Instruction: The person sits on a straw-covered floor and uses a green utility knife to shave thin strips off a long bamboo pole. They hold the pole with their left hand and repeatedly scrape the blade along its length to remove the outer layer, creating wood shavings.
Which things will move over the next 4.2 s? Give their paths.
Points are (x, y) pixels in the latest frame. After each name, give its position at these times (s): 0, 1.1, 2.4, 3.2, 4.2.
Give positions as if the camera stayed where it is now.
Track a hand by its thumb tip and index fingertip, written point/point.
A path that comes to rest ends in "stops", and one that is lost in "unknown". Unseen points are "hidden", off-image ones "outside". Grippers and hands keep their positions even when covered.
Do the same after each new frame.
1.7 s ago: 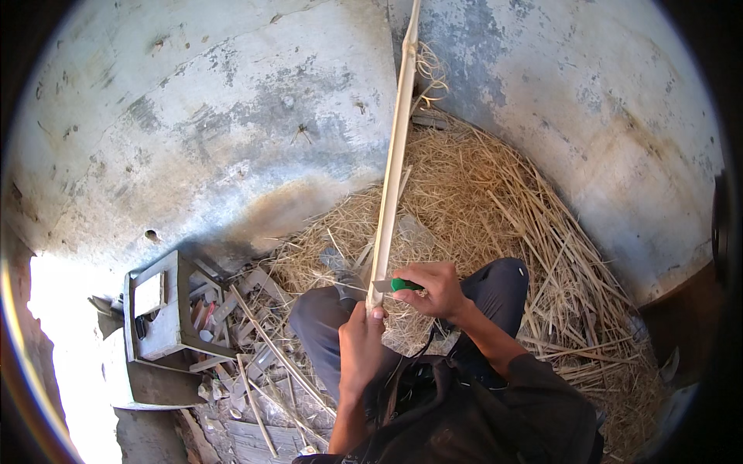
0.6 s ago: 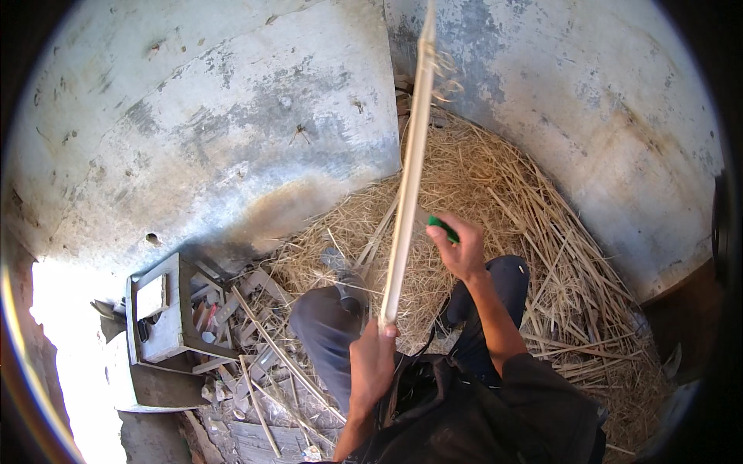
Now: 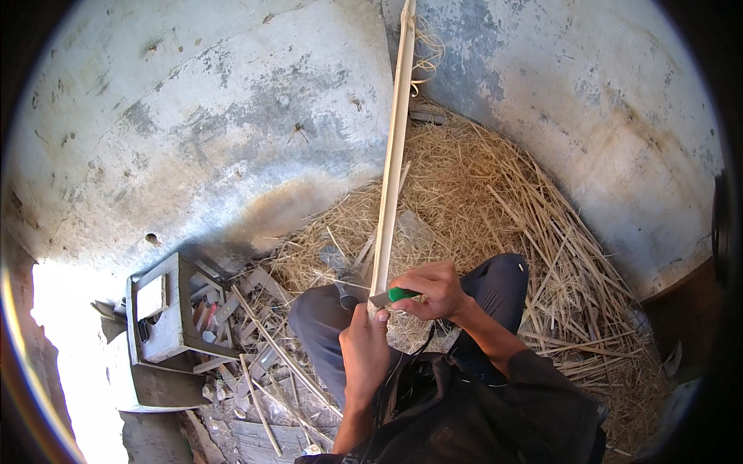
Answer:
long split bamboo pole: (396, 142) (377, 144) (401, 169) (406, 226) (392, 150)
green utility knife: (399, 295) (408, 287) (419, 245) (450, 172) (397, 292)
left hand: (382, 309)/(379, 315) (378, 316)/(390, 319) (382, 346)/(382, 356) (374, 395)/(378, 403) (377, 325)/(386, 327)
right hand: (389, 308)/(396, 289) (398, 296)/(404, 278) (406, 257)/(414, 240) (433, 175)/(431, 168) (386, 305)/(393, 283)

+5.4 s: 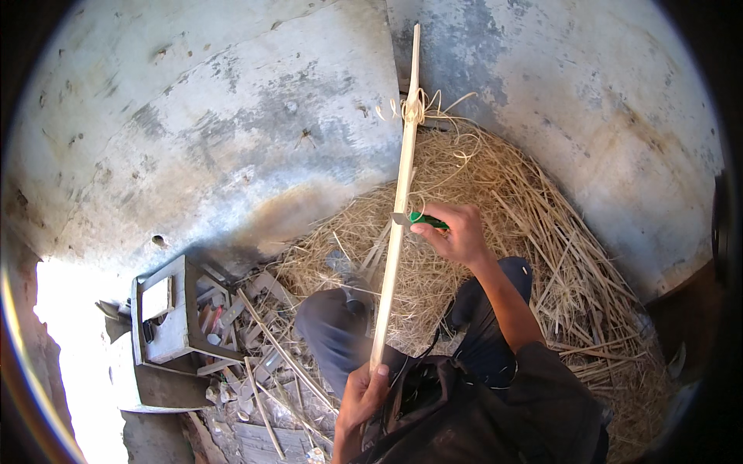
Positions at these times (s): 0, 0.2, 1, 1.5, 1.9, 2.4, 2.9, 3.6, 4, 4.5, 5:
long split bamboo pole: (402, 201) (402, 209) (397, 195) (405, 158) (410, 164) (398, 153) (399, 141) (398, 143) (412, 152) (395, 152) (400, 145)
green utility knife: (423, 219) (426, 201) (425, 216) (405, 289) (413, 278) (405, 294) (402, 301) (404, 300) (415, 288) (404, 301) (403, 309)
left hand: (381, 366)/(385, 383) (381, 370)/(384, 388) (370, 347)/(375, 363) (382, 313)/(390, 312) (378, 319)/(392, 338) (377, 317)/(391, 326) (379, 314)/(390, 304) (379, 319)/(394, 330) (382, 329)/(396, 343) (374, 327)/(384, 344) (372, 323)/(384, 346)
right hand: (413, 225)/(418, 214) (415, 209)/(419, 200) (424, 223)/(419, 218) (392, 300)/(399, 280) (401, 289)/(409, 270) (393, 308)/(402, 287) (392, 312)/(402, 293) (393, 313)/(406, 291) (405, 295)/(416, 277) (394, 311)/(403, 292) (391, 322)/(402, 300)

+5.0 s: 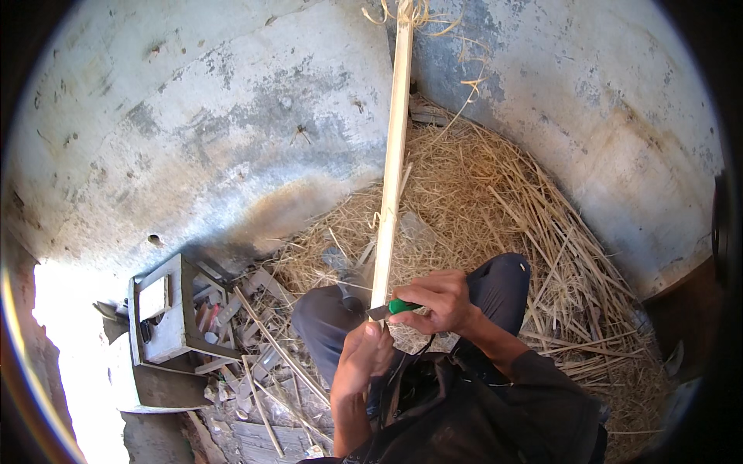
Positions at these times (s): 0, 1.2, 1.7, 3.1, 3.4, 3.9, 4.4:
long split bamboo pole: (396, 139) (417, 163) (415, 204) (413, 167) (409, 162) (409, 163) (410, 197)
green utility knife: (399, 306) (417, 285) (432, 230) (407, 295) (404, 297) (408, 289) (432, 229)
left hand: (368, 321)/(381, 343) (374, 338)/(377, 366) (369, 360)/(371, 385) (376, 324)/(382, 345) (374, 320)/(378, 344) (378, 326)/(382, 349) (376, 350)/(377, 371)
right hand: (388, 319)/(399, 297) (404, 298)/(417, 275) (421, 233)/(428, 219) (397, 305)/(406, 286) (395, 308)/(404, 288) (401, 298)/(409, 279) (424, 237)/(428, 223)

